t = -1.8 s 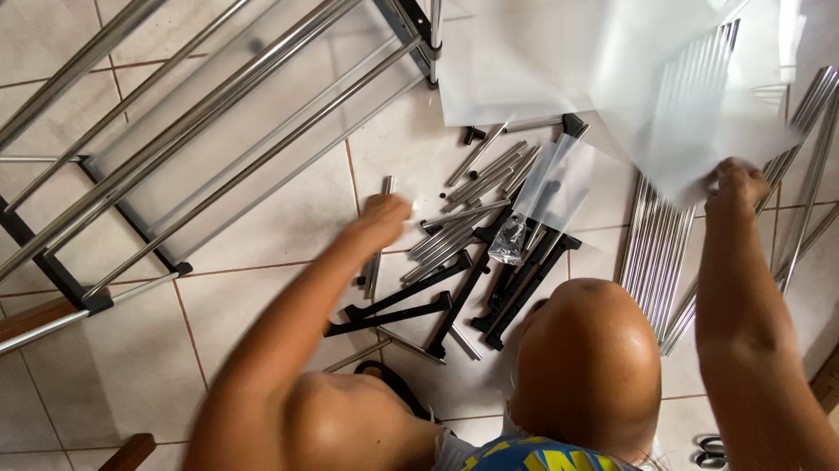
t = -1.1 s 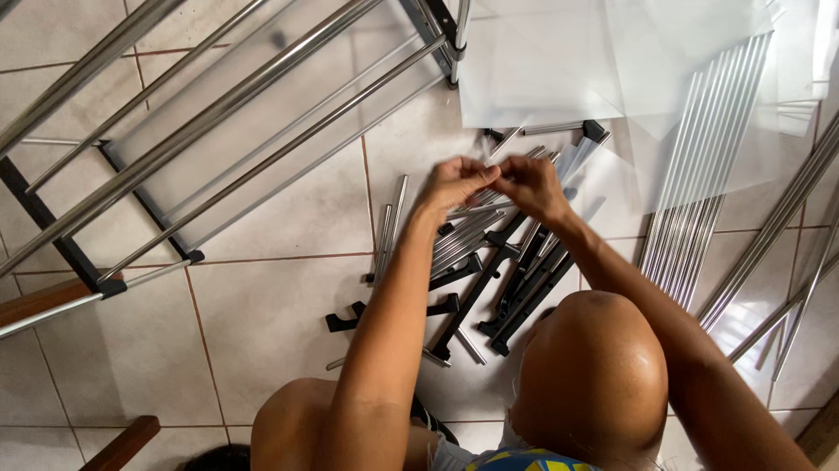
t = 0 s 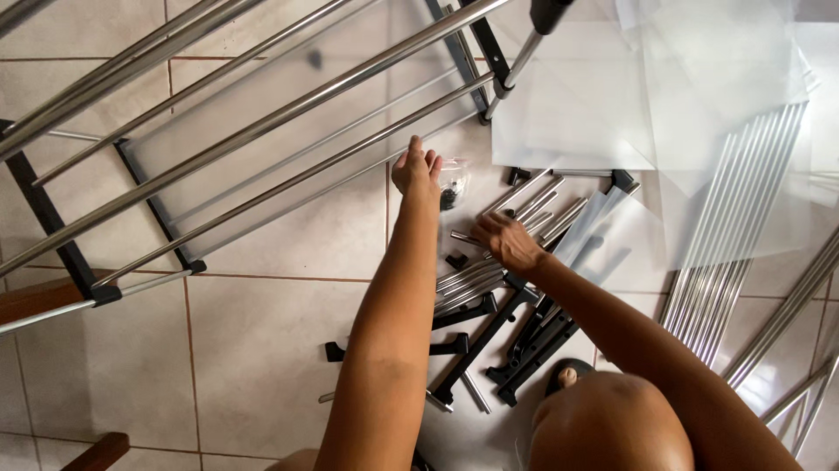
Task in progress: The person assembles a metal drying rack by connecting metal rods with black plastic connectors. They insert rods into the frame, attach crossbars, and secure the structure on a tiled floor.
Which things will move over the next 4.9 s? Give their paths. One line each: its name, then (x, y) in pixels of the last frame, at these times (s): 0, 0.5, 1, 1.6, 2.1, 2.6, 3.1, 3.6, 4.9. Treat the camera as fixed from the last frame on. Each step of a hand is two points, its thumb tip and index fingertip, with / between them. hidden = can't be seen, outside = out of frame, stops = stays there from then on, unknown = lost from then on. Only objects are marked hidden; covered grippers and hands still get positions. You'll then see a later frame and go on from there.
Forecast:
metal rack with black connectors: (249, 137) (249, 137) (280, 72) (296, 74) (297, 79) (306, 82) (312, 99) (315, 101) (307, 96)
translucent plastic shelf liner: (302, 131) (302, 131) (271, 77) (265, 69) (261, 71) (268, 72) (270, 79) (269, 91) (238, 80)
left hand: (415, 138)/(414, 148) (400, 132)/(404, 134) (421, 105)/(422, 110) (424, 99)/(425, 106) (425, 97)/(425, 104) (424, 97)/(424, 104) (432, 113)/(430, 119) (432, 108)/(431, 114) (435, 116)/(431, 118)
right hand: (488, 235)/(471, 223) (549, 84)/(547, 80) (517, 44)/(515, 41) (512, 37)/(506, 35) (523, 9)/(512, 30) (504, 30)/(500, 28) (502, 51)/(496, 36) (514, 54)/(511, 44) (499, 62)/(511, 61)

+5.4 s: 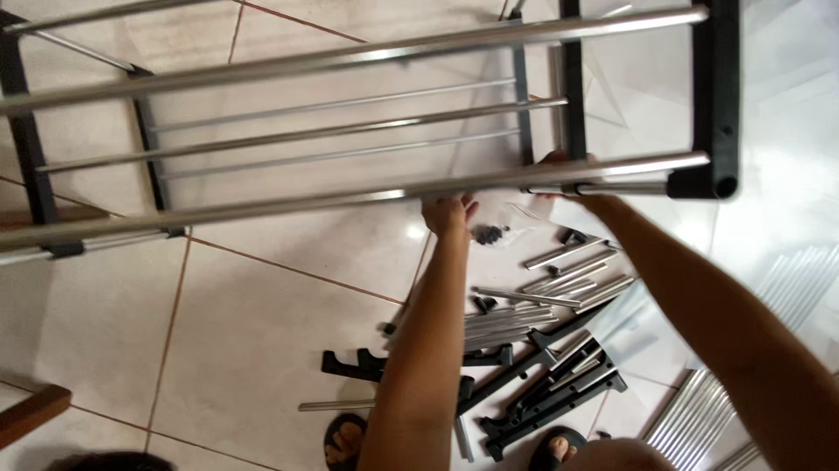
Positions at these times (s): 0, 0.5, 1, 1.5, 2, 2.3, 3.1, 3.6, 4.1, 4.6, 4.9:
metal rack with black connectors: (361, 131) (338, 115) (338, 115) (338, 115) (338, 115) (338, 115) (338, 115) (338, 115) (338, 115) outside outside
translucent plastic shelf liner: (341, 131) (395, 126) (395, 126) (391, 151) (437, 197) (450, 193) (455, 209) (434, 224) (339, 368) hidden hidden
left hand: (454, 189)/(446, 186) (467, 215)/(470, 213) (500, 207)/(505, 187) (498, 191)/(507, 180) (506, 219)/(508, 213) (518, 226)/(516, 220) (517, 226)/(519, 215) (455, 280)/(464, 253) (260, 390)/(244, 350) unknown
right hand: (538, 173)/(545, 169) (648, 197)/(651, 185) (639, 217)/(632, 215) (581, 267)/(579, 265) (573, 258)/(568, 254) (547, 225)/(543, 220) (531, 228)/(532, 219) (573, 246)/(563, 242) (473, 256)/(467, 253) (342, 52)/(401, 37) outside

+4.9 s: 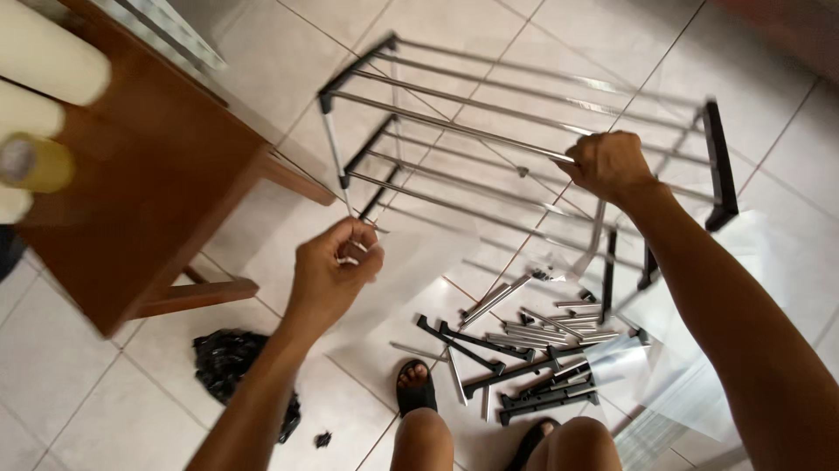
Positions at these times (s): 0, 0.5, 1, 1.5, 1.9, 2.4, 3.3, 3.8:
metal rack with black connectors: (524, 164) (599, 195) (686, 150) (759, 122) outside outside outside hidden
translucent plastic shelf liner: (400, 281) (322, 186) (385, 47) outside outside outside outside hidden
left hand: (382, 253)/(377, 249) (249, 187)/(246, 186) outside outside outside outside outside unknown
right hand: (557, 166)/(581, 166) (620, 163)/(640, 188) (786, 138)/(819, 212) outside outside outside outside unknown

